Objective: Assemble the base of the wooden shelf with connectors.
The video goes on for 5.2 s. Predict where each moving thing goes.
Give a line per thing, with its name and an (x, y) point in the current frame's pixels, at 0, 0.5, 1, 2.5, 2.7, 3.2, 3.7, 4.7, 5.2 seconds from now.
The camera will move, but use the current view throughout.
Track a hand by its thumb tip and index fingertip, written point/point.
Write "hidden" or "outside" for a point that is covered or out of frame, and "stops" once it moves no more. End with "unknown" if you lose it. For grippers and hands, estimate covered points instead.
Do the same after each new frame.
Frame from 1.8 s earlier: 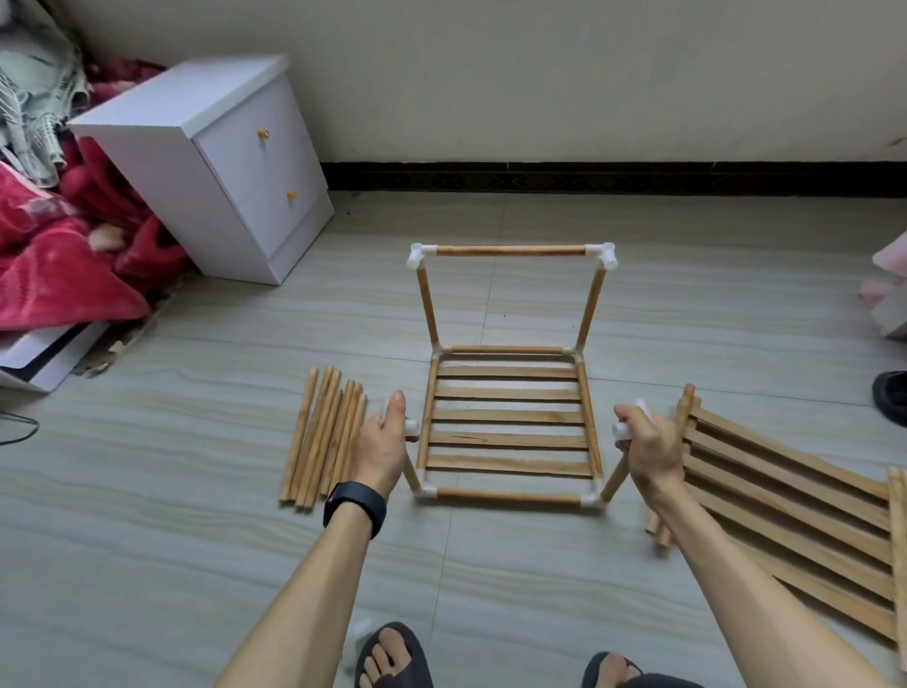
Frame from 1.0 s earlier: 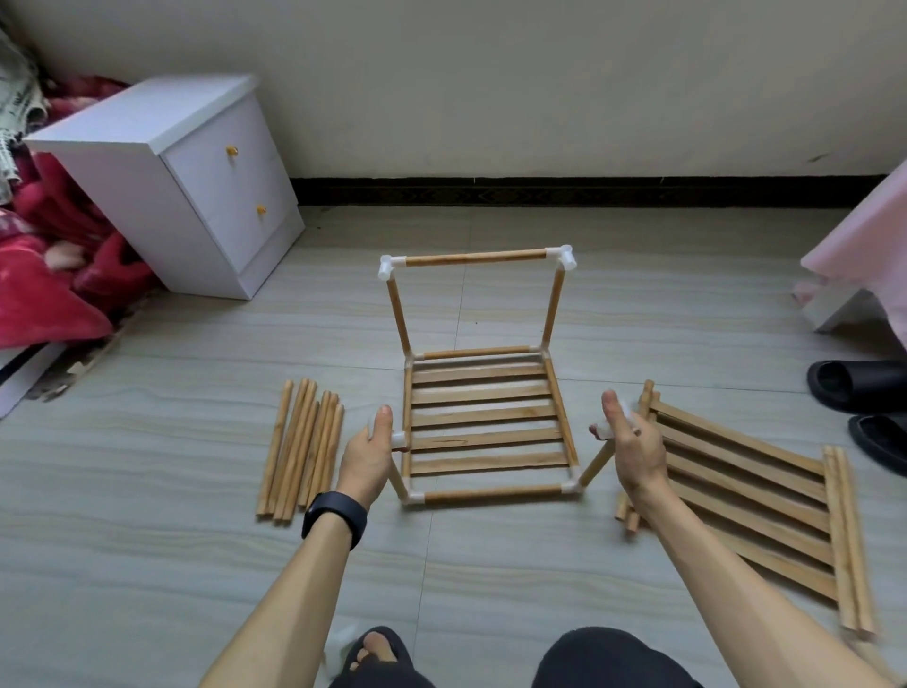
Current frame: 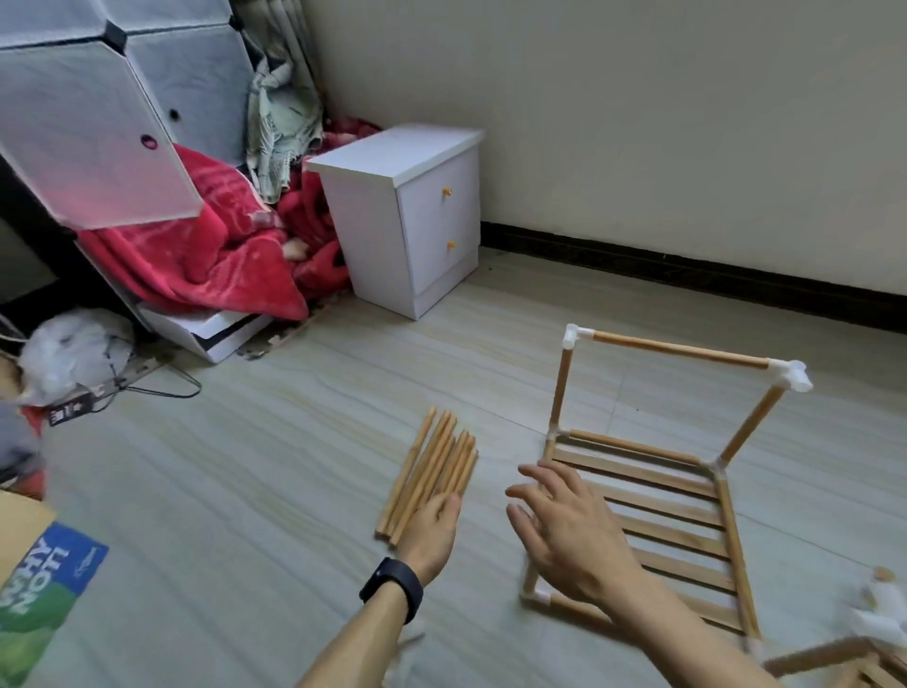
round wooden rod: (407, 471) (410, 460) (398, 446) (727, 602) (723, 590) (712, 584) (698, 556) (688, 581) (685, 565)
left hand: (458, 491)/(455, 488) (389, 518)/(378, 506) (377, 493)/(374, 499) (550, 500)/(541, 534) (548, 501)/(546, 533) (588, 507)/(573, 483) (628, 547)/(579, 535) (642, 573)/(586, 552) (555, 490)/(552, 518)
right hand: (511, 502)/(505, 489) (513, 521)/(505, 510) (502, 513)/(501, 476) (707, 568)/(697, 596) (699, 557)/(686, 585) outside (901, 592)/(847, 620) (857, 614)/(839, 644) (835, 582)/(816, 623)

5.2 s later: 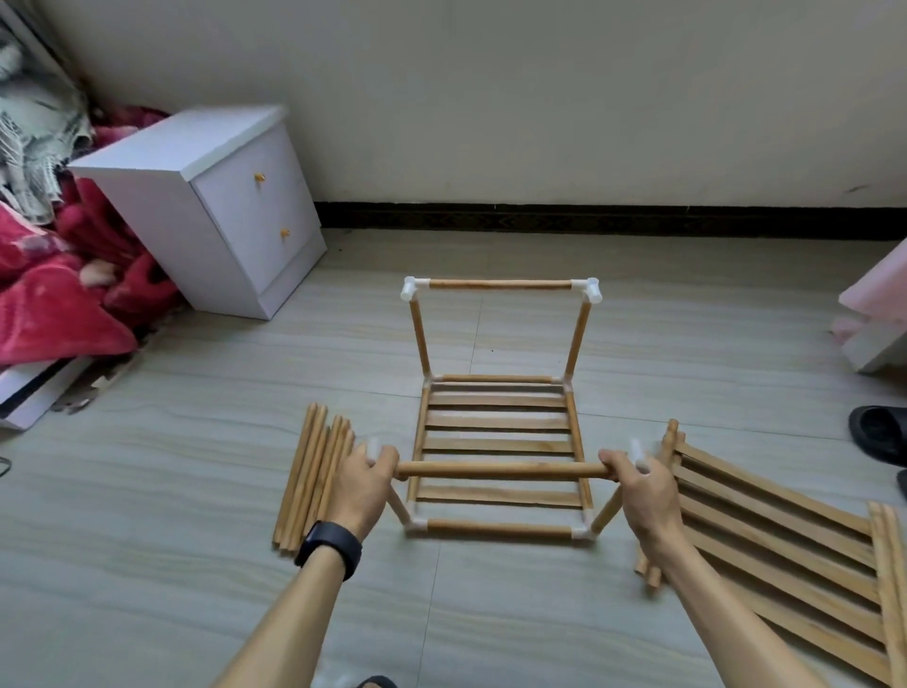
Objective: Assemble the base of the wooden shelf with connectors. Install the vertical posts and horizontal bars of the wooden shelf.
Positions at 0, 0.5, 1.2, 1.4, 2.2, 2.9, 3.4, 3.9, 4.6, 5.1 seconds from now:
wooden shelf frame with white connectors: (499, 433) (495, 432) (515, 431) (519, 421) (510, 451) (482, 465) stops
slatted wooden panel: (777, 542) (777, 542) (777, 542) (777, 542) (871, 548) (470, 331) (494, 340) (489, 342) (480, 363) (475, 371)
round wooden rod: (503, 470) (503, 467) (502, 451) (491, 453) (502, 505) (491, 510) stops
left hand: (393, 445)/(398, 470) (391, 446)/(390, 471) (495, 421)/(484, 392) (588, 464)/(560, 453) (589, 484)/(563, 490) (341, 343)/(352, 374) (351, 345)/(358, 355) (354, 432)/(355, 411) (349, 453)/(350, 434) (350, 450)/(355, 444)
right hand: (604, 443)/(604, 478) (611, 449)/(602, 467) (682, 469)/(657, 483) (700, 571)/(725, 566) (755, 472)/(782, 484) (495, 463)/(512, 391) (630, 380)/(615, 408) (611, 366)/(602, 394) (591, 371)/(587, 402) (606, 406)/(592, 440)

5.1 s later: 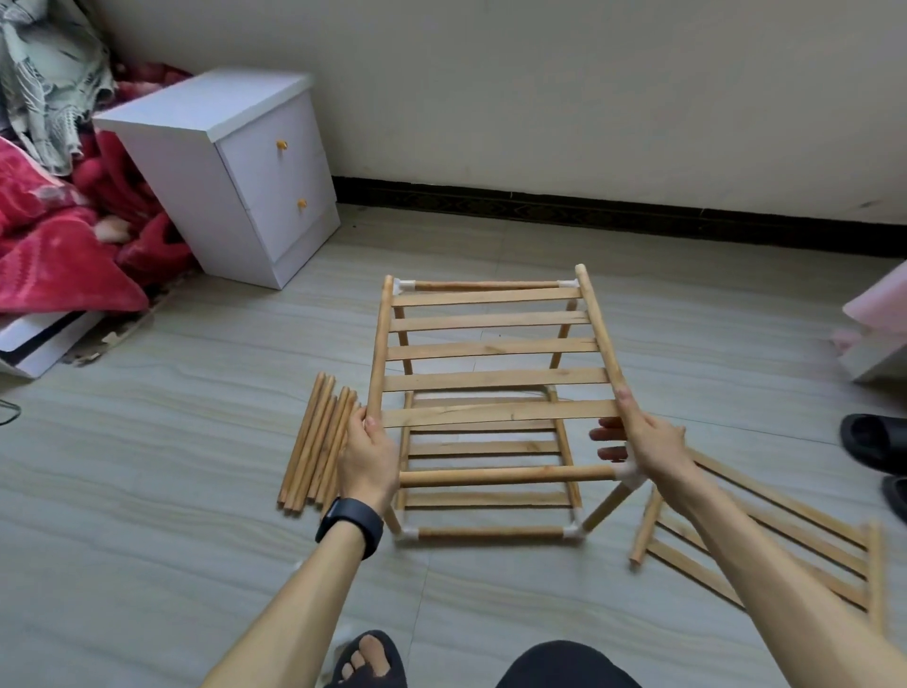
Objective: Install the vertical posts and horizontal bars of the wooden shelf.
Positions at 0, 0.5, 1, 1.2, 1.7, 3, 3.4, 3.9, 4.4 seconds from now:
wooden shelf frame with white connectors: (486, 437) (486, 439) (490, 439) (490, 440) (493, 439) (489, 404) (491, 404) (477, 385) (485, 384)
slatted wooden panel: (492, 348) (484, 354) (491, 358) (491, 360) (492, 359) (502, 343) (484, 360) (473, 342) (480, 344)
round wooden rod: (503, 475) (506, 473) (501, 480) (499, 480) (498, 467) (459, 431) (379, 395) (376, 350) (397, 341)
left hand: (367, 414)/(371, 409) (365, 409)/(368, 417) (381, 399)/(375, 417) (385, 403)/(376, 415) (381, 399)/(371, 410) (416, 402)/(365, 399) (408, 425)/(392, 397) (564, 432)/(567, 394) (562, 438)/(560, 422)
right hand: (616, 389)/(599, 421) (616, 386)/(605, 416) (623, 409)/(605, 418) (599, 405)/(602, 424) (597, 396)/(599, 423) (588, 409)/(577, 427) (519, 469)/(514, 478) (605, 397)/(591, 410) (605, 401)/(593, 421)

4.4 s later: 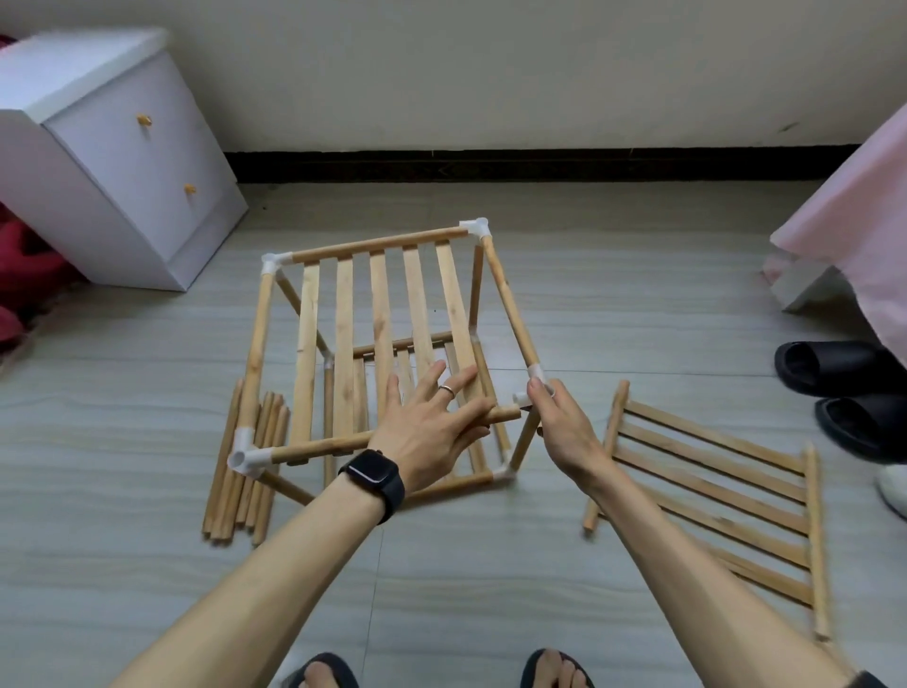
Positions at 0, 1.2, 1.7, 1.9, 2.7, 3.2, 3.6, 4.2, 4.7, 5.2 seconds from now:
wooden shelf frame with white connectors: (400, 376) (386, 379) (380, 375) (383, 374) (424, 372) (438, 368) (439, 360) (434, 361) (437, 357) (443, 383)
slatted wooden panel: (383, 333) (368, 334) (366, 327) (367, 325) (410, 321) (439, 333) (438, 329) (429, 325) (432, 322) (441, 334)
round wooden rod: (256, 352) (240, 351) (240, 345) (243, 341) (331, 255) (474, 234) (500, 244) (492, 240) (493, 239) (445, 243)
left hand: (485, 427)/(485, 407) (468, 411)/(472, 393) (468, 407)/(470, 391) (466, 409)/(470, 391) (351, 443)/(385, 425) (463, 451)/(457, 397) (494, 467)/(468, 441) (488, 461)/(465, 444) (493, 457)/(472, 435) (405, 463)/(386, 370)
right hand: (531, 377)/(522, 400) (525, 371)/(517, 398) (512, 374)/(507, 399) (511, 377)/(505, 400) (423, 484)/(420, 514) (567, 383)/(553, 402) (495, 422)/(490, 426) (493, 421)/(489, 424) (492, 423)/(489, 423) (543, 408)/(567, 373)

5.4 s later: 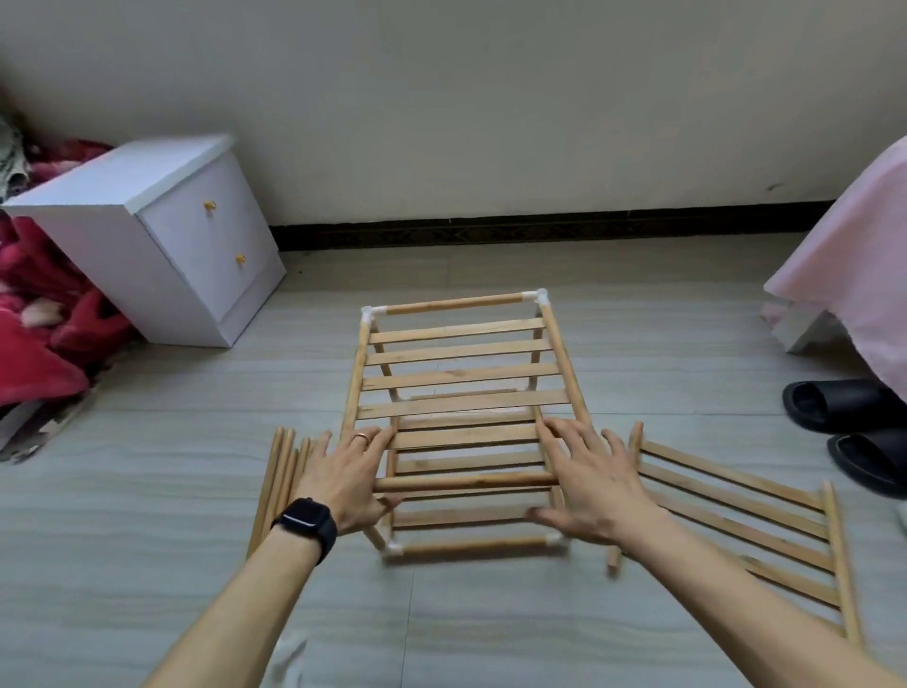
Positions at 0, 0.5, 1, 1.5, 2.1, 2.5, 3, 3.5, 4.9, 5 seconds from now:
wooden shelf frame with white connectors: (465, 423) (463, 422) (461, 420) (457, 418) (467, 422) (477, 442) (473, 437) (466, 444) (493, 492) (493, 492)
slatted wooden panel: (462, 379) (461, 377) (459, 375) (456, 371) (461, 386) (476, 406) (473, 400) (465, 409) (497, 468) (497, 468)
round wooden rod: (453, 302) (441, 304) (436, 303) (436, 300) (528, 327) (581, 377) (574, 377) (574, 392) hidden hidden
left hand: (405, 492)/(394, 423) (384, 475)/(390, 437) (397, 484)/(389, 437) (381, 470)/(379, 439) (396, 447)/(352, 403) (380, 468)/(385, 482) (360, 453)/(343, 456) (414, 467)/(403, 423) (299, 514)/(292, 513) (308, 525)/(297, 522)
right hand: (523, 503)/(538, 419) (566, 462)/(556, 437) (545, 472)/(536, 414) (554, 447)/(546, 425) (444, 492)/(452, 457) (581, 437)/(591, 452) (587, 444)/(598, 447) (481, 442)/(493, 393) (345, 409)/(356, 361) (343, 411)/(355, 363)

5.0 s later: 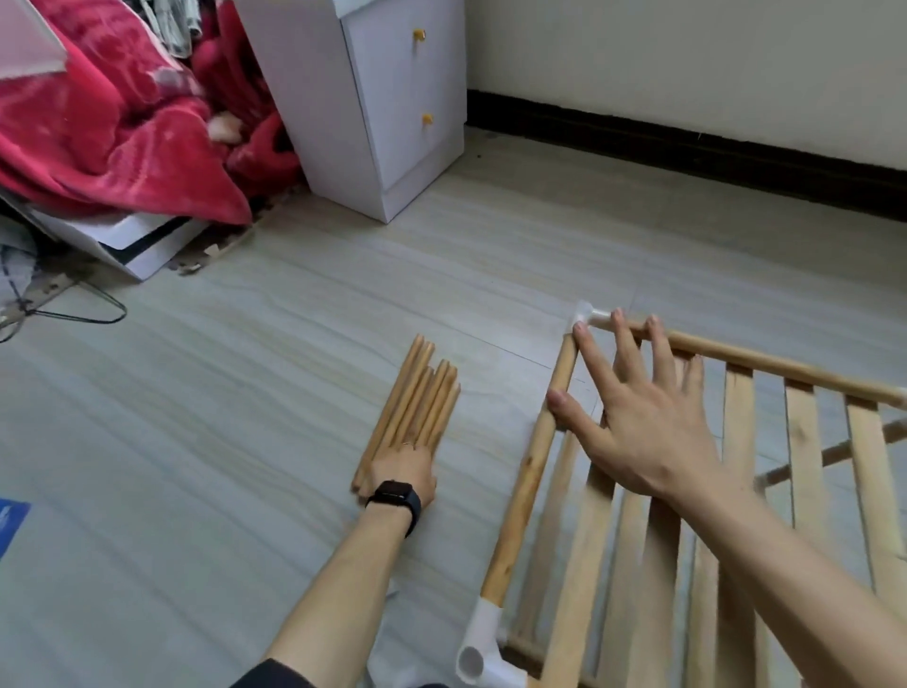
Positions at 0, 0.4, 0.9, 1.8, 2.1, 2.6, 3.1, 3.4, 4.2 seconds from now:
round wooden rod: (442, 423) (453, 431) (575, 405) (732, 257) (681, 200) (617, 210) (615, 227) (622, 225) (622, 225)
round wooden rod: hidden (426, 450) (426, 450) (426, 450) (426, 450) (426, 450) (426, 450) (426, 450) (445, 447)
left hand: (430, 469)/(418, 457) (451, 447)/(444, 457) (615, 382)/(586, 427) (620, 501)/(604, 415) (620, 502)/(602, 416) (619, 503)/(603, 422) (565, 450)/(515, 392) (445, 446)/(421, 408) (443, 477)/(444, 468)
right hand: (557, 390)/(585, 320) (554, 392)/(581, 323) (584, 385)/(607, 371) (671, 258)/(669, 292) (633, 215)/(642, 244) (581, 247)/(604, 266) (576, 279)/(591, 282) (562, 460)/(571, 383) (559, 459)/(572, 386)

